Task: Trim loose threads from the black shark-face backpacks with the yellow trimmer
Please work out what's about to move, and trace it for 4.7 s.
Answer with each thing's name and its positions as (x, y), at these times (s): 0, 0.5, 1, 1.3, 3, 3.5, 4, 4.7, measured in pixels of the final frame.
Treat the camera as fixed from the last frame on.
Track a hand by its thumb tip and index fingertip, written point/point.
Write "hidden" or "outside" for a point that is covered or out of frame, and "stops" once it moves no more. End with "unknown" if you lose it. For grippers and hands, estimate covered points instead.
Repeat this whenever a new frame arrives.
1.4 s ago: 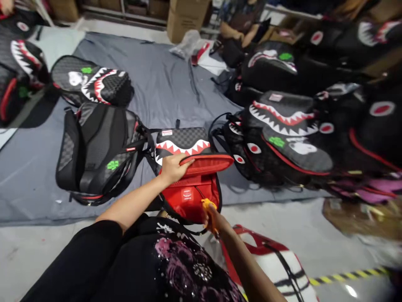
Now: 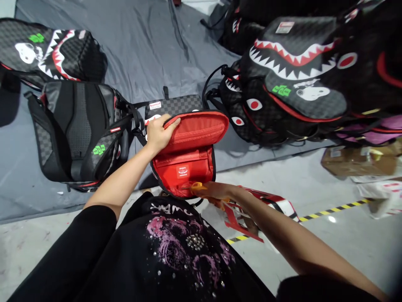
yellow trimmer tool: (199, 188) (212, 168) (218, 172) (222, 173) (277, 126) outside (238, 154) (153, 134)
black shark-face backpack: (181, 144) (181, 144) (178, 133) (179, 131) (192, 132) (370, 37) (300, 62) (300, 62)
black shark-face backpack: (79, 133) (79, 133) (79, 133) (79, 133) (79, 133) (79, 133) (79, 133) (112, 140)
right hand: (197, 195)/(210, 197) (207, 167)/(209, 178) (211, 173)/(218, 180) (218, 172)/(224, 178) (268, 130)/(271, 120) outside/(378, 155) (236, 157)/(229, 151) (149, 137)/(153, 138)

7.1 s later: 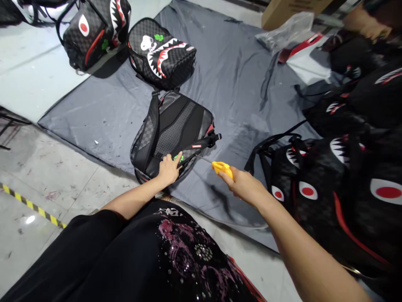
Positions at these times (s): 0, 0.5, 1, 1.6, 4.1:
yellow trimmer tool: (222, 169) (196, 197) (166, 176) (179, 180) (183, 209)
left hand: (181, 166)/(181, 153) (136, 141)/(139, 144) (143, 141)/(145, 150) (143, 139)/(149, 146) unknown
right hand: (221, 168)/(227, 170) (194, 199)/(197, 200) (164, 181)/(169, 181) (176, 182)/(182, 187) (180, 210)/(181, 210)

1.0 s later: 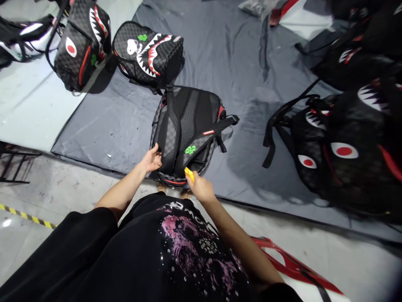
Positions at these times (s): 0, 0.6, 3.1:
yellow trimmer tool: (189, 174) (203, 175) (217, 203)
right hand: (189, 180)/(193, 178) (201, 178)/(207, 181) (214, 206)/(215, 205)

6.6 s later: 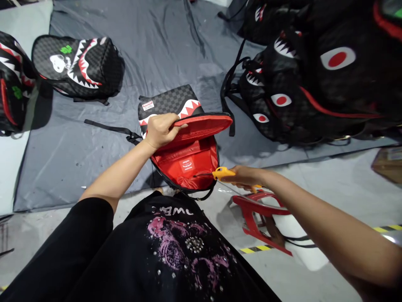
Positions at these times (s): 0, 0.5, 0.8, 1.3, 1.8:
yellow trimmer tool: (211, 163) (232, 157) (231, 166) (233, 155) hidden
left hand: (187, 126)/(176, 127) (187, 128)/(177, 129) (188, 131)/(178, 129) (183, 120)/(175, 120) (179, 119)/(174, 118)

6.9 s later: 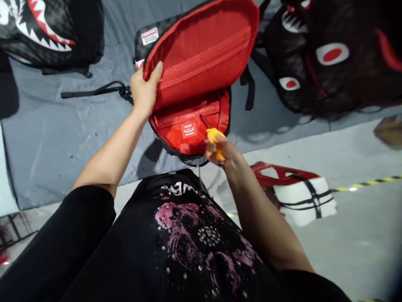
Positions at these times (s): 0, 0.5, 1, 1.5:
yellow trimmer tool: (215, 138) (195, 127) (202, 132) (238, 166)
black shark-face backpack: (192, 88) (208, 86) (212, 87) (193, 81)
left hand: (160, 63)/(156, 75) (164, 44)/(162, 46) (180, 53)/(169, 51) (159, 81)/(156, 88)
right hand: (212, 131)/(209, 138) (189, 126)/(188, 128) (200, 139)/(198, 138) (233, 173)/(236, 176)

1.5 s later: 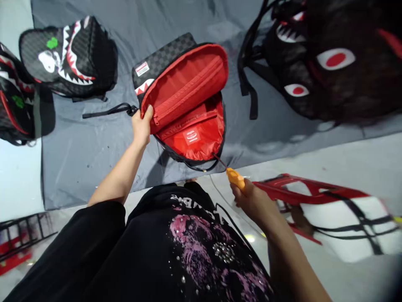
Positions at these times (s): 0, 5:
yellow trimmer tool: (236, 178) (266, 140)
black shark-face backpack: (69, 59) (185, 149)
left hand: (151, 103)/(151, 108) (106, 21)/(114, 44)
right hand: (230, 185)/(233, 189) (251, 139)/(248, 142)

